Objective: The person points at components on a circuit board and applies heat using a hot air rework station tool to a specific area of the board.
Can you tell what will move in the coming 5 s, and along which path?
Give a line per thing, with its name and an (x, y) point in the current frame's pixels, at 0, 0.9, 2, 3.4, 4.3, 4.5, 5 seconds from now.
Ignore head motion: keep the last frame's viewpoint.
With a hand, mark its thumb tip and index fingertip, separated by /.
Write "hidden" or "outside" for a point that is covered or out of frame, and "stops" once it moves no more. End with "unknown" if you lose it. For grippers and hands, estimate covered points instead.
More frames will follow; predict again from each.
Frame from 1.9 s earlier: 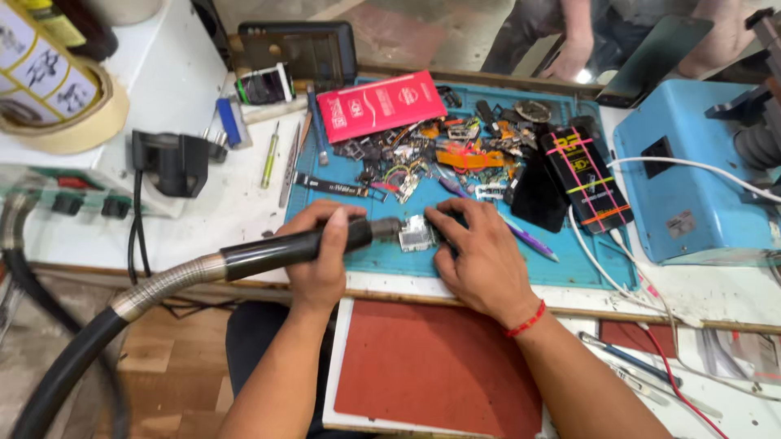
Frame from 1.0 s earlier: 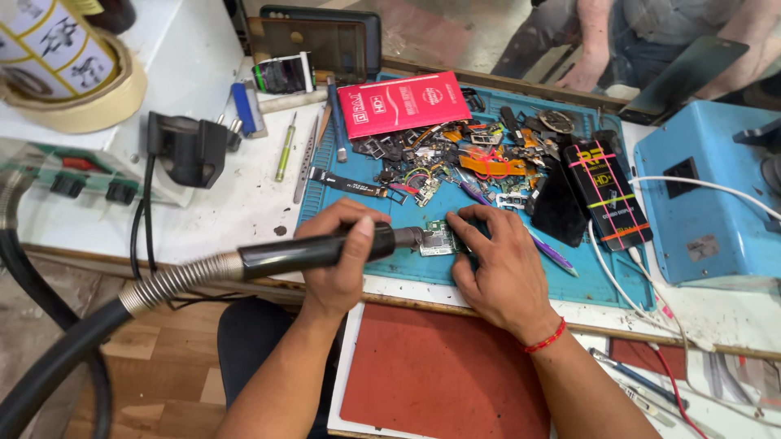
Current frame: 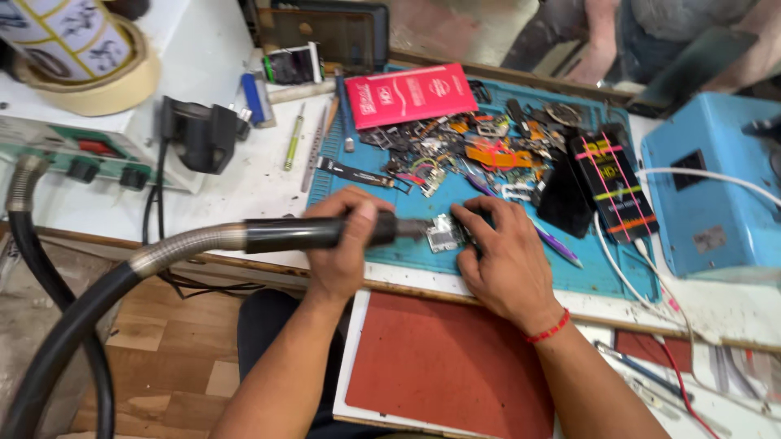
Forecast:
left hand: (377, 208)/(386, 216) (375, 214)/(390, 214) (385, 216)/(393, 218) (377, 213)/(389, 212) (371, 218)/(383, 216) (373, 216)/(383, 216) (370, 224)/(384, 220)

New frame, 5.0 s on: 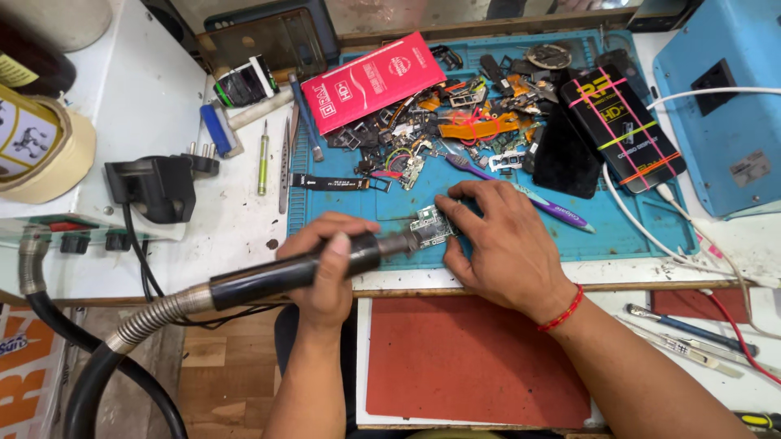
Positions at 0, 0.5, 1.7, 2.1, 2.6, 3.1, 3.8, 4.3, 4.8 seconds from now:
black hot air gun with hose: (300, 271) (312, 274) (291, 265) (308, 267) (294, 262) (288, 266) (302, 264) (315, 266) (323, 272)
left hand: (342, 243)/(360, 232) (353, 237)/(367, 230) (337, 231)/(357, 230) (348, 232)/(366, 230) (338, 223)/(357, 226) (337, 230)/(356, 229) (348, 232)/(365, 232) (362, 238)/(375, 236) (363, 237)/(375, 235)

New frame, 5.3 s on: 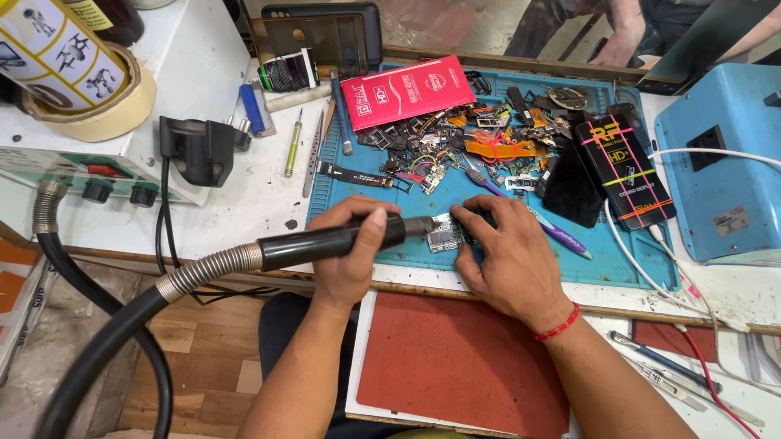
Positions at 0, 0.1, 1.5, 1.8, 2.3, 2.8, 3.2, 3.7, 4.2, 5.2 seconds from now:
black hot air gun with hose: (333, 243) (335, 243) (339, 253) (332, 250) (334, 250) (340, 256) (321, 249) (325, 256) (332, 251) (341, 251)
left hand: (383, 216)/(393, 220) (384, 221)/(394, 222) (384, 222)/(392, 218) (382, 224)/(391, 220) (389, 228)/(397, 223) (388, 233)/(395, 231) (373, 227)/(386, 226) (372, 227)/(385, 226) (372, 227)/(385, 230) (383, 219)/(391, 220)

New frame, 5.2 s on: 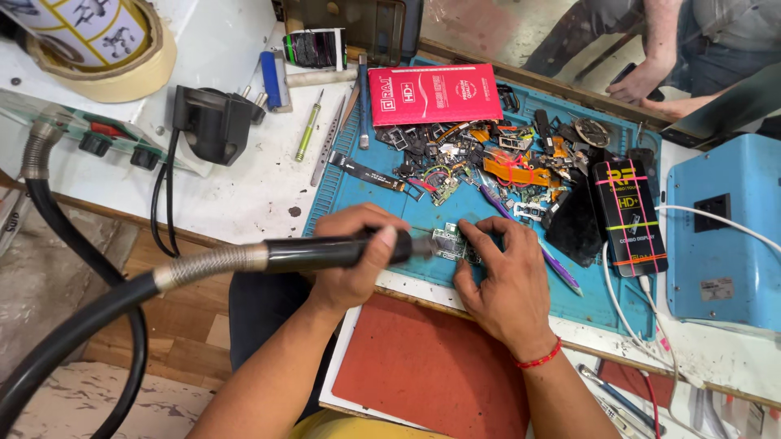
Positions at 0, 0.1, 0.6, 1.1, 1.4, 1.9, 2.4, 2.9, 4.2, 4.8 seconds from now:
black hot air gun with hose: (339, 251) (327, 243) (330, 248) (328, 247) (337, 254) (334, 246) (329, 241) (343, 252) (322, 242) (333, 248)

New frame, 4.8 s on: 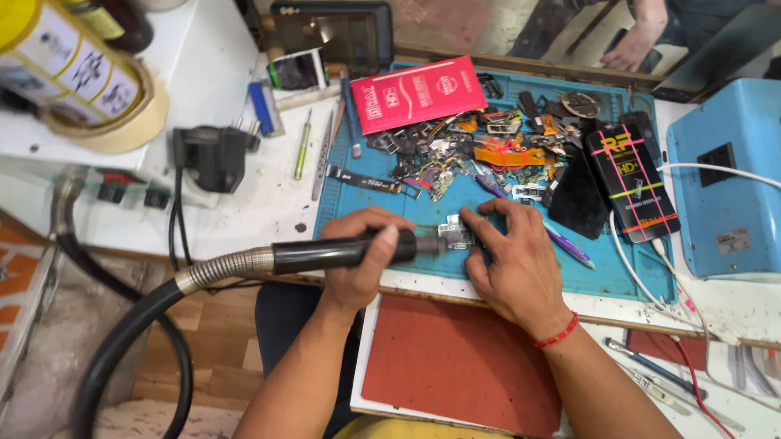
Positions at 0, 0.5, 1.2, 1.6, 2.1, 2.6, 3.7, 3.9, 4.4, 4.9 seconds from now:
black hot air gun with hose: (345, 252) (348, 246) (327, 245) (332, 256) (340, 264) (336, 254) (352, 258) (351, 258) (351, 254) (350, 248)
left hand: (386, 228)/(397, 226) (396, 224)/(407, 223) (374, 209)/(385, 211) (367, 227)/(383, 224) (379, 223)/(391, 223) (382, 224)/(393, 225) (395, 234)/(402, 227) (392, 237)/(402, 232) (392, 230)/(403, 224) (394, 221)/(402, 217)

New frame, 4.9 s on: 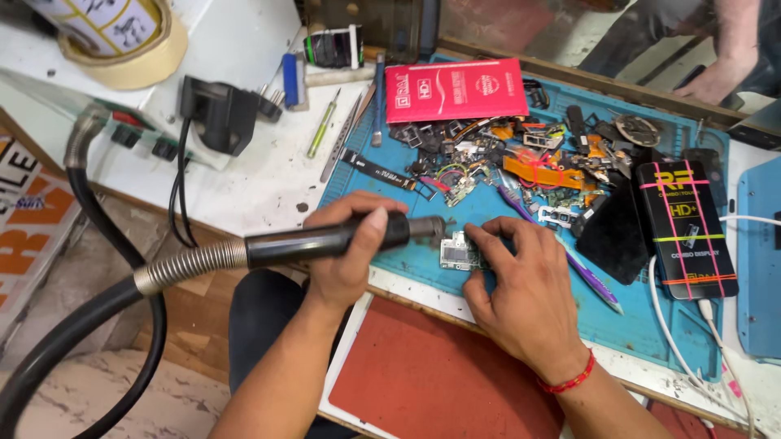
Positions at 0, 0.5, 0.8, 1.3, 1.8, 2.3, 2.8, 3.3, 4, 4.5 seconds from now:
black hot air gun with hose: (330, 240) (331, 245) (336, 255) (337, 254) (318, 245) (313, 242) (322, 235) (337, 248) (332, 251) (347, 262)
left hand: (382, 220)/(394, 218) (384, 229)/(396, 225) (388, 232)/(400, 228) (391, 243)/(402, 235) (372, 232)/(390, 229) (368, 222)/(387, 221) (380, 222)/(398, 223) (388, 234)/(398, 233) (379, 231)/(394, 230) (395, 241)/(404, 236)

